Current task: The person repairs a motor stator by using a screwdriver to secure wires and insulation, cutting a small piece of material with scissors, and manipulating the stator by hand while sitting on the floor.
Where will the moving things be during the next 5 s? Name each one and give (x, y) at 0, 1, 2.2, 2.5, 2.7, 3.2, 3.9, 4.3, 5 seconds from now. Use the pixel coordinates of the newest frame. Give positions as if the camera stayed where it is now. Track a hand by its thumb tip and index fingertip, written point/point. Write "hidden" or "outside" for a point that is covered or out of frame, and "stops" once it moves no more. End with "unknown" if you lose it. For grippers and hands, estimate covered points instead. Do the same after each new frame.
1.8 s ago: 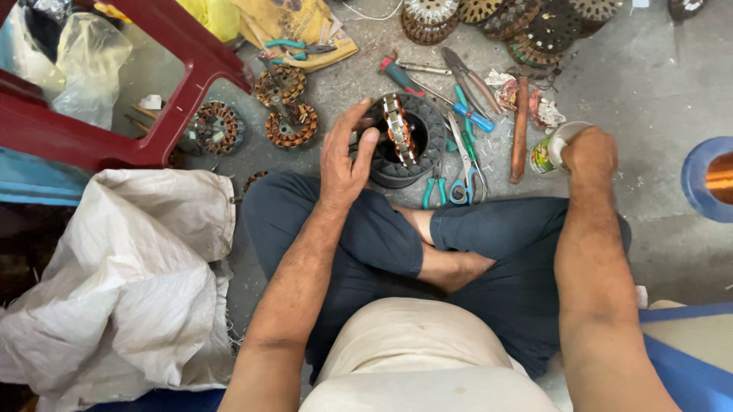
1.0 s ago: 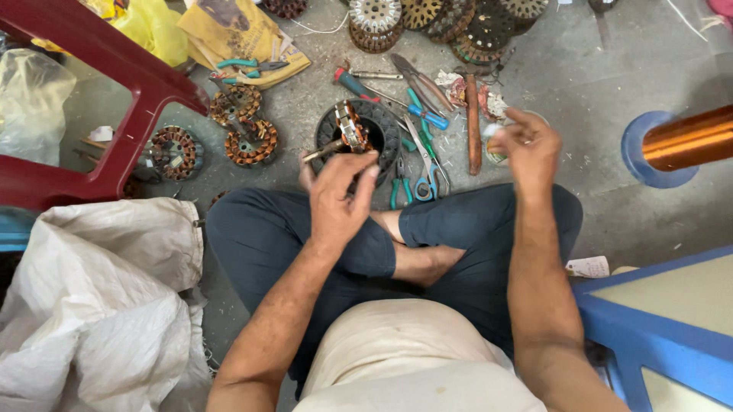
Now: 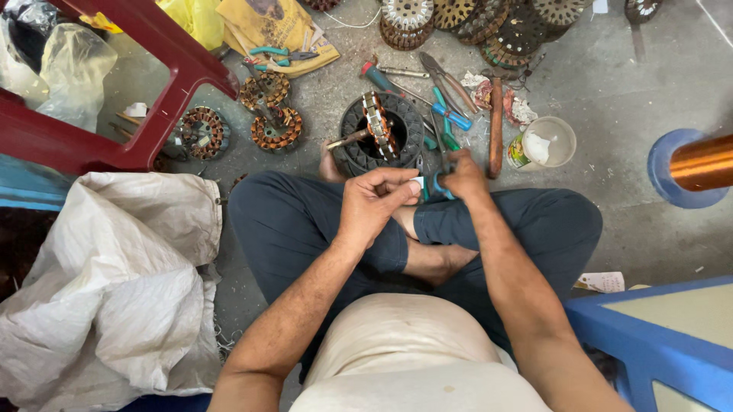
blue-handled scissors: (442, 164) (429, 210) (450, 157) stops
small white insulation piece: (417, 182) (419, 157) (425, 186) (432, 198) (435, 203) (438, 206) (431, 201) (429, 203) (416, 196)
left hand: (413, 185)/(414, 171) (417, 161)/(417, 151) (420, 191)/(421, 184) (425, 203)/(427, 195) (426, 206)/(430, 198) (430, 212)/(432, 203) (427, 206)/(429, 198) (425, 208)/(426, 202) (403, 204)/(407, 193)
right hand: (438, 181)/(450, 154) (420, 258)/(430, 199) (431, 196)/(429, 187) (437, 204)/(438, 197) (438, 207)/(443, 199) (443, 212)/(444, 201) (436, 205)/(441, 197) (439, 211)/(439, 201) (421, 205)/(417, 191)

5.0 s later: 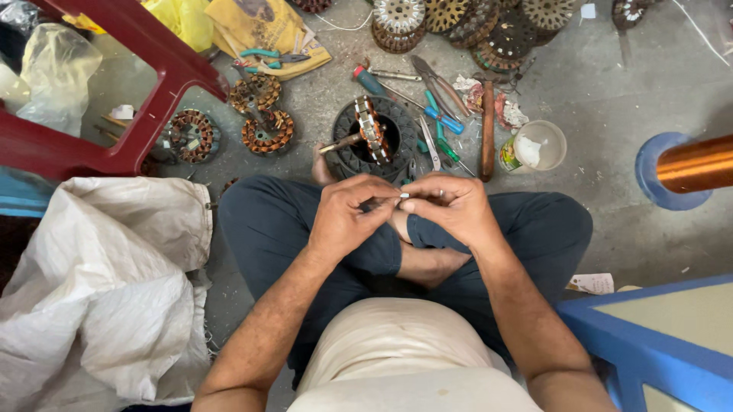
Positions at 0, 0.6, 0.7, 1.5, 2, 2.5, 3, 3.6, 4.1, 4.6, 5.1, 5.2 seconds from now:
small white insulation piece: (404, 196) (390, 137) (391, 138) (383, 138) (382, 136) (385, 135) (387, 137) (387, 134) (381, 139) stops
left hand: (392, 204)/(396, 193) (371, 149)/(366, 100) (372, 151)/(370, 103) (373, 151)/(373, 110) (371, 144)/(373, 111) (374, 145)/(373, 111) (374, 154)/(371, 109) (371, 145)/(357, 113) (374, 146)/(369, 129) (370, 141)/(369, 132) (363, 137)/(356, 124) (356, 134)/(348, 114)
right hand: (410, 204)/(405, 190) (395, 145)/(393, 134) (393, 146)/(393, 132) (390, 147)/(389, 139) (392, 147)/(387, 134) (393, 146)/(392, 135) (393, 143)/(390, 131) (397, 136)/(393, 128) (393, 139)/(389, 130) (388, 139)/(389, 131) (419, 129)/(425, 122) (451, 139)/(458, 134)

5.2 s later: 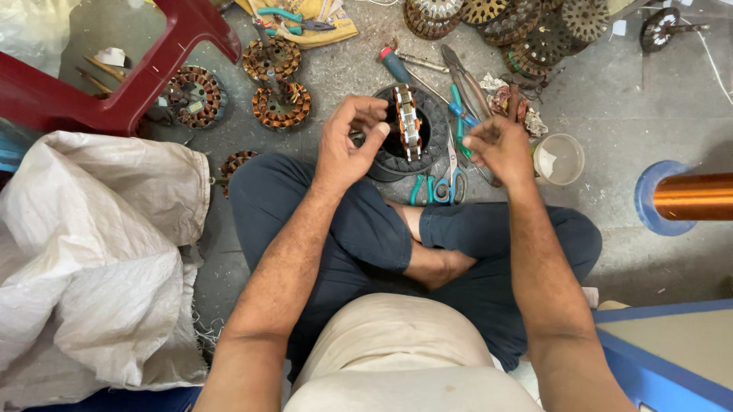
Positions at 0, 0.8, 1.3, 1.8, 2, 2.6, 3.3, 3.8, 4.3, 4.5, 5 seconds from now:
green-handled screwdriver: (467, 151) (519, 145) (480, 165) (448, 170) (428, 159) (472, 148) (448, 160) (503, 161) (465, 165) (465, 158) (495, 141)
left hand: (385, 128)/(382, 106) (417, 173)/(418, 89) (419, 173)/(422, 90) (418, 171)/(422, 89) (418, 169)/(423, 89) (421, 173)/(424, 88) (417, 169)/(423, 89) (415, 163)/(412, 94) (402, 160)/(406, 101) (399, 159)/(406, 105) (395, 153)/(397, 99)
right hand: (467, 142)/(474, 137) (490, 146)/(505, 135) (444, 160)/(463, 150) (430, 162)/(434, 151) (421, 159)/(423, 144) (443, 151)/(471, 136) (425, 152)/(443, 144) (464, 153)/(493, 145) (432, 155)/(455, 147) (429, 152)/(455, 143) (465, 154)/(481, 136)

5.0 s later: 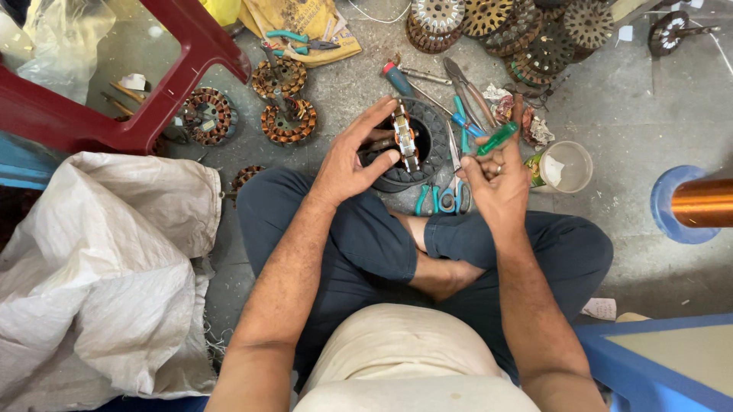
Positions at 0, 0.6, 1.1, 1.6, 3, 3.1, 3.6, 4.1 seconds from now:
copper-wound stator with shaft and white insulation: (404, 136) (400, 132) (396, 129) (397, 126) (398, 134) (398, 134) (396, 137) (425, 139)
green-handled screwdriver: (490, 143) (428, 135) (404, 130) (365, 113) (474, 150) (478, 153) (478, 153) hidden
left hand: (395, 158)/(393, 105) (385, 153)/(386, 98) (381, 146)/(378, 99) (377, 139)/(382, 128) (360, 131)/(358, 125) (361, 131)/(355, 126) (360, 129)/(367, 141) (367, 122)/(376, 128)
right hand: (465, 158)/(481, 139) (416, 135)/(434, 122) (413, 129)/(432, 100) (395, 124)/(401, 104) (450, 174)/(460, 158) (445, 187)/(464, 159) (451, 152)/(475, 113) (425, 181)/(435, 96)

